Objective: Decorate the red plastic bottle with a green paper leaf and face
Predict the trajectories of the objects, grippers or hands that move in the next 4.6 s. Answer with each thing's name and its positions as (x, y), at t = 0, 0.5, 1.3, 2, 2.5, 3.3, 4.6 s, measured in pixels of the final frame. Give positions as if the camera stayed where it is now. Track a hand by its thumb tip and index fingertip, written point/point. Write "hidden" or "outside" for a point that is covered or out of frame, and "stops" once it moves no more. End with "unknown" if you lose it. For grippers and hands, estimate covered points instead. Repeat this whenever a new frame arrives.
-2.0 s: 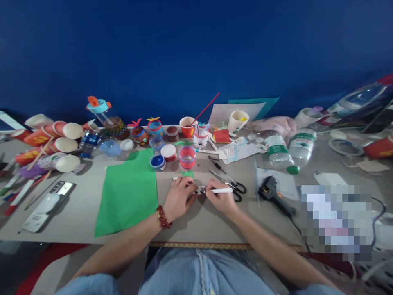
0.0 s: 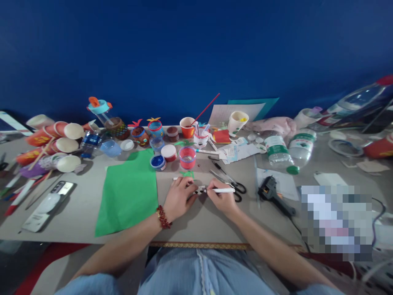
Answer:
white marker pen: (222, 190) (220, 191) (221, 190) (226, 190) (224, 185) (211, 189) (218, 193)
right hand: (209, 189)/(210, 194) (209, 189)/(210, 194) (209, 189)/(211, 194) (213, 183)/(211, 182) (219, 182)/(211, 173) (209, 191)/(201, 183) (210, 192)/(206, 188)

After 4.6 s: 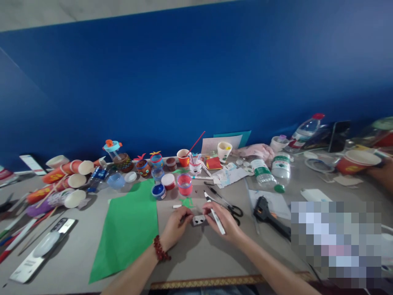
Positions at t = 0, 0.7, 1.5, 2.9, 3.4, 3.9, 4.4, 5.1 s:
white marker pen: (216, 216) (227, 185) (201, 203) (195, 207) (209, 203) (195, 191) stops
white marker cap: (177, 206) (177, 206) (178, 206) (194, 219) (199, 209) (199, 195) stops
small white paper with drawn eyes: (198, 220) (200, 226) (179, 216) (195, 232) (193, 229) (192, 222) (189, 215) (192, 208)
black-handled scissors: (228, 207) (228, 207) (228, 207) (228, 207) (228, 207) (228, 207) (229, 209) (227, 219)
left hand: (192, 215)/(192, 219) (193, 219)/(195, 223) (173, 211)/(172, 215) (191, 222)/(189, 228) (189, 220)/(187, 226) (189, 216)/(186, 222) (185, 210)/(183, 215) (186, 205)/(184, 212)
right hand: (208, 216)/(204, 212) (222, 182)/(222, 184) (193, 201)/(195, 205) (188, 202)/(195, 212) (202, 198)/(204, 206) (217, 190)/(214, 191) (238, 214)/(233, 209) (229, 222)/(228, 222)

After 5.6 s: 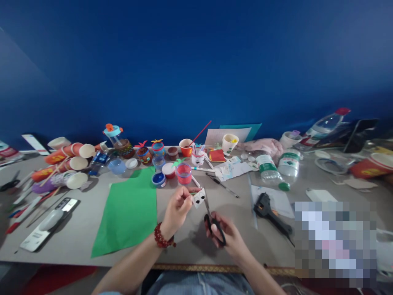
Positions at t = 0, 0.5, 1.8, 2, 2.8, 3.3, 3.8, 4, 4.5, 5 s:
black-handled scissors: (211, 219) (210, 217) (211, 215) (211, 216) (214, 219) (216, 221) stops
right hand: (211, 224)/(211, 227) (209, 221)/(211, 226) (208, 219)/(212, 228) (210, 220)/(214, 231) (213, 224)/(219, 236) (215, 227)/(221, 236) (217, 227)/(227, 234) (216, 227)/(228, 233) (217, 228)/(229, 231) (217, 229)/(229, 229)

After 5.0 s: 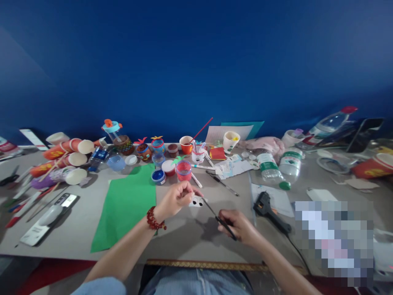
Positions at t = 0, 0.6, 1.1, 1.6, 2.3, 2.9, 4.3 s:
small white paper with drawn eyes: (196, 202) (196, 197) (201, 212) (205, 197) (197, 194) (201, 195) (201, 197)
black-handled scissors: (219, 219) (219, 205) (212, 194) (225, 189) (217, 219) stops
left hand: (195, 194)/(190, 197) (193, 190)/(190, 195) (200, 203)/(196, 207) (202, 200)/(200, 202) (196, 196)/(193, 201) (201, 198)/(197, 203) (201, 198)/(196, 202)
right hand: (217, 226)/(228, 227) (216, 210)/(215, 212) (206, 207)/(209, 201) (211, 196)/(215, 195) (215, 227)/(218, 229) (212, 225)/(216, 226) (213, 227)/(223, 229)

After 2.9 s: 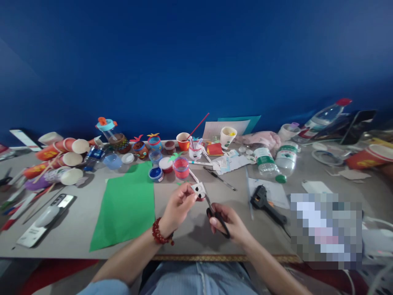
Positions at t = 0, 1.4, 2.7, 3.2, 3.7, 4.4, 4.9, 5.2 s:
right hand: (210, 220)/(214, 221) (210, 222)/(220, 223) (210, 222)/(224, 222) (208, 220)/(224, 220) (203, 215)/(218, 218) stops

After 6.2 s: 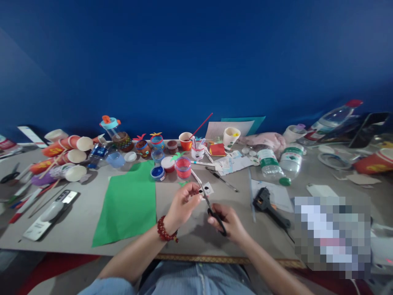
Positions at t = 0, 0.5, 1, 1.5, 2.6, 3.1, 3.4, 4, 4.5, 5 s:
right hand: (207, 218)/(218, 221) (204, 219)/(214, 221) (207, 217)/(213, 220) (208, 216)/(209, 221) (210, 220)/(213, 222) (210, 218)/(214, 222) (209, 218)/(214, 220) (209, 218)/(212, 220) (209, 217)/(213, 221) (209, 218)/(216, 221)

